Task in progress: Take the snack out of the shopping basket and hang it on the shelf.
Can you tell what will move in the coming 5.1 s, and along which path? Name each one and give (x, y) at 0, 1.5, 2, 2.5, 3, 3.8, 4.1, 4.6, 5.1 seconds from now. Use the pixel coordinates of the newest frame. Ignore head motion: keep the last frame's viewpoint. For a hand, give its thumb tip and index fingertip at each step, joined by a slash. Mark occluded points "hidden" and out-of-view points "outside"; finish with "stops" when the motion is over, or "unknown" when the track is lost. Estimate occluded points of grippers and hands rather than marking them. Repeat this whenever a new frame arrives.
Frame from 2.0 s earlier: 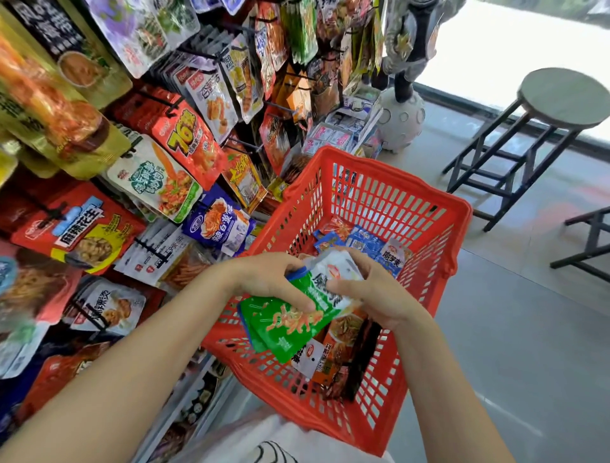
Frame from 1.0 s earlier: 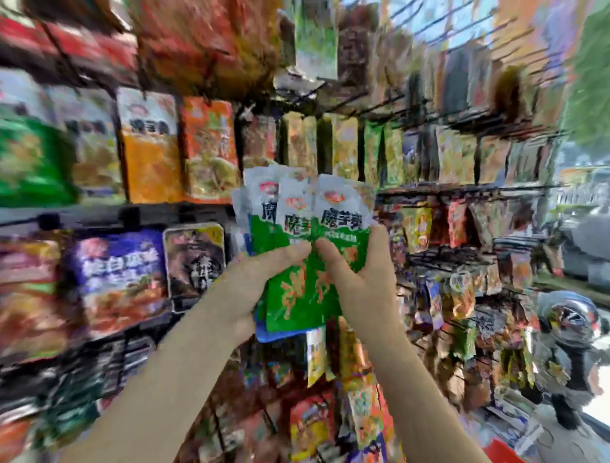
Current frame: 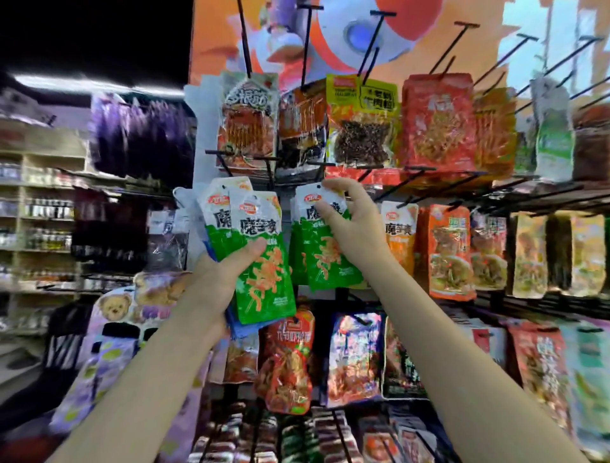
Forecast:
green konjac snack packet: (328, 237) (324, 236) (294, 250) (294, 250) (294, 250) (294, 250) hidden hidden hidden
green konjac snack packet: (261, 258) (261, 262) (281, 257) (327, 246) (323, 238) (322, 235) (320, 242) hidden hidden
green konjac snack packet: (222, 229) (222, 236) (236, 232) (237, 245) (240, 243) (250, 244) (254, 244) (295, 257) (317, 237)
left hand: (275, 245)/(260, 237) (273, 250)/(245, 227) (285, 250)/(286, 234) (257, 234)/(269, 242) (258, 234)/(269, 239) (269, 234)/(282, 241) (274, 235)/(285, 240) (315, 248)/(316, 243) (275, 233)/(281, 236)
right hand: (318, 201)/(324, 184) (315, 200)/(316, 183) (320, 208)/(316, 221) (314, 226)/(331, 180) (312, 208)/(318, 183) (309, 207)/(316, 182) (312, 209)/(317, 187) (304, 214)/(304, 216) (309, 205)/(321, 191)

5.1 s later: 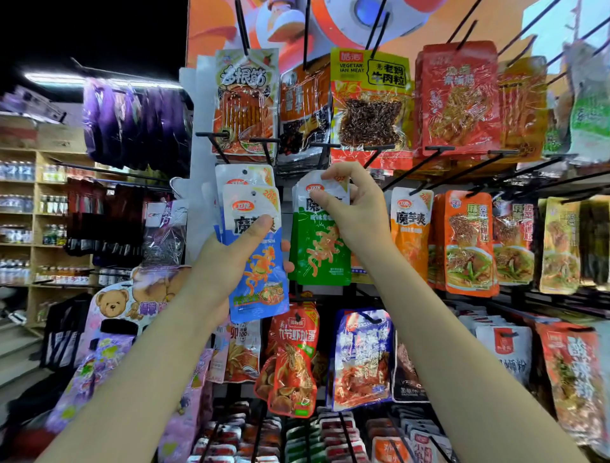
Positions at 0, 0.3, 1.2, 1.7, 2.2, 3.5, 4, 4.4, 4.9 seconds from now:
green konjac snack packet: (322, 229) (319, 226) (277, 258) stops
blue konjac snack packet: (255, 254) (252, 255) (299, 248) (317, 244) (270, 221) (237, 237) hidden hidden hidden
blue konjac snack packet: hidden hidden (285, 183) (231, 219) (198, 224) (268, 220) (269, 222) (251, 235) hidden
blue konjac snack packet: hidden hidden hidden (191, 218) (163, 213) (203, 257) (196, 254) (216, 260) (267, 226)
blue konjac snack packet: hidden hidden hidden hidden hidden (158, 210) (147, 210) (167, 216) (189, 243)
left hand: (271, 222)/(279, 226) (267, 223)/(275, 226) (307, 234)/(308, 220) (242, 215)/(248, 223) (205, 222)/(215, 216) (210, 231)/(231, 235) (202, 228)/(223, 235) (227, 239)/(229, 233) (194, 233)/(200, 225)
right hand: (310, 192)/(323, 177) (309, 186)/(317, 172) (306, 208)/(305, 212) (315, 206)/(326, 188) (267, 181)/(267, 165) (266, 181)/(270, 162) (264, 184)/(268, 164) (231, 202)/(244, 229) (273, 179)/(277, 170)

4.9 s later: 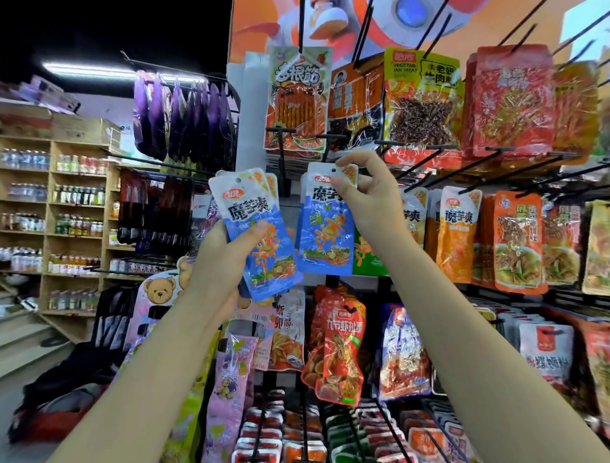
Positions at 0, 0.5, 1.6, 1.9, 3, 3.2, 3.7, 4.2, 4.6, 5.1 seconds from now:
blue konjac snack packet: (255, 234) (272, 234) (322, 217) (324, 221) hidden hidden hidden hidden hidden hidden
blue konjac snack packet: hidden (228, 204) (260, 239) (265, 241) (321, 215) (323, 214) (321, 221) (324, 225) (324, 225) hidden
left hand: (262, 224)/(264, 217) (279, 228)/(272, 223) (270, 223)/(272, 236) (275, 228)/(275, 238) (314, 213)/(313, 217) (317, 212)/(315, 215) (316, 218)/(311, 225) (323, 236)/(318, 191) (355, 246)/(345, 220) outside
right hand: (337, 174)/(341, 166) (331, 171)/(330, 161) (321, 180)/(324, 165) (323, 182)/(326, 164) (320, 162)/(323, 170) (323, 159)/(325, 172) (334, 167)/(332, 172) (332, 224)/(341, 187) (401, 242)/(400, 226) outside

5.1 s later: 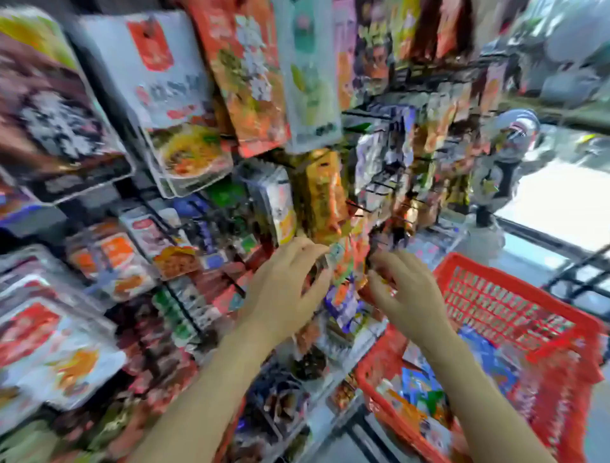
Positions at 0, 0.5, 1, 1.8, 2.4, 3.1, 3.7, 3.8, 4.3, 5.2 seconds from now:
blue konjac snack packet: hidden hidden hidden (469, 313) (455, 340) (418, 345) (456, 339) (447, 337) (437, 331) (471, 309)
left hand: (319, 265)/(317, 248) (412, 334)/(400, 304) (409, 328)/(404, 298) (404, 325)/(403, 295) (405, 324)/(404, 293) (407, 325)/(404, 294) (428, 311)/(412, 284) (428, 311)/(412, 285) (425, 310)/(412, 286) (449, 324)/(448, 318)
right hand: (364, 266)/(365, 259) (435, 342)/(446, 330) (425, 354)/(443, 332) (460, 313)/(468, 319) (447, 335)/(465, 340) (420, 340)/(430, 336) (447, 337)/(472, 335) (440, 339)/(469, 332) (428, 339)/(459, 334) (460, 302)/(457, 300)

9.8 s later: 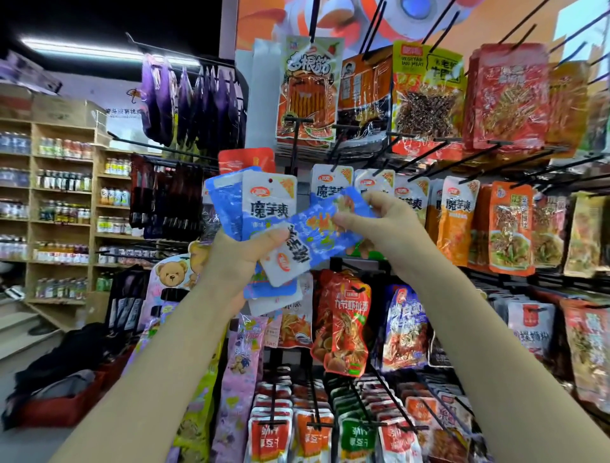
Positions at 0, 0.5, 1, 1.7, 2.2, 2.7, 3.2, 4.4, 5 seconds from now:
blue konjac snack packet: (315, 235) (331, 255) (346, 200) (340, 206) (340, 206) hidden hidden hidden hidden
blue konjac snack packet: (269, 224) (282, 224) (273, 226) (306, 230) (339, 202) (338, 208) (337, 240) stops
blue konjac snack packet: (227, 202) (242, 196) (233, 191) (272, 192) (263, 228) (277, 228) (317, 216) (327, 221) (324, 246)
bunch of red and blue snack packets: (246, 164) (265, 157) (252, 156) (287, 151) (265, 166) (272, 164) (280, 224) (302, 205) (314, 251)
left hand: (286, 235)/(282, 217) (290, 207)/(289, 207) (278, 199)/(276, 202) (314, 210)/(306, 203) (271, 210)/(281, 214) (285, 212)/(291, 207) (307, 240)/(305, 222) (309, 232)/(317, 237) (315, 240)/(305, 228)
right hand: (335, 215)/(343, 215) (318, 241)/(331, 205) (349, 180)/(345, 152) (317, 186)/(322, 197) (341, 164)/(356, 149) (340, 173)/(340, 169) (333, 187)/(339, 194) (346, 199)/(355, 201) (313, 262)/(336, 233)

